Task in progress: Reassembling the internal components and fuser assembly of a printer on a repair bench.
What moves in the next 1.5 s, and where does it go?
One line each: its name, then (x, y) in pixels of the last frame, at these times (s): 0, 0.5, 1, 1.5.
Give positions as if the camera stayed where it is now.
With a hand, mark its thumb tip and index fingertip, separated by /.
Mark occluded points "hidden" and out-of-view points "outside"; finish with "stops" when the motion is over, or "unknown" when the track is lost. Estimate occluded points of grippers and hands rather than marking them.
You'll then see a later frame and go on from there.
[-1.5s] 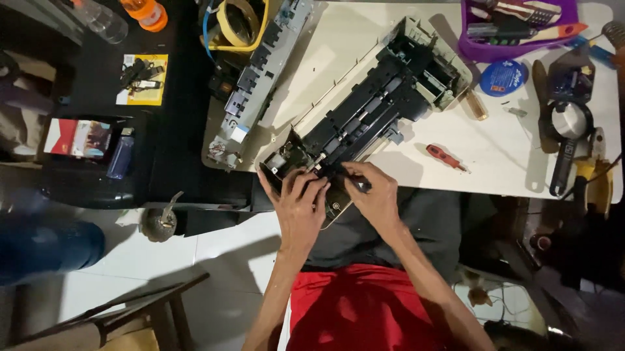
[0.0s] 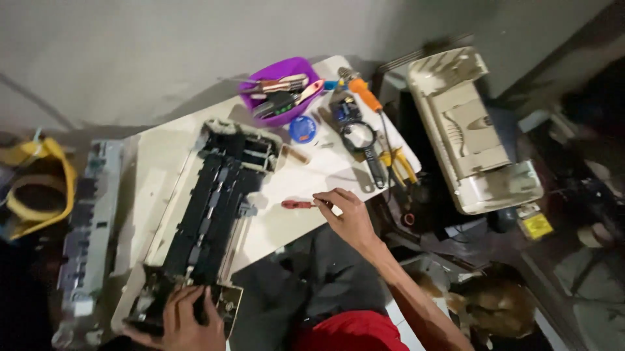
amber-handled screwdriver: (295, 154) (290, 150) (313, 162) (321, 176)
black-handled screwdriver: (200, 310) (199, 307) (199, 308) (272, 264)
left hand: (207, 291)/(206, 295) (205, 289)/(202, 296) (208, 287)/(206, 292) (276, 240)/(275, 240)
right hand: (317, 204)/(314, 197) (288, 164)/(292, 146) (324, 171)/(318, 158) (321, 177)/(323, 173)

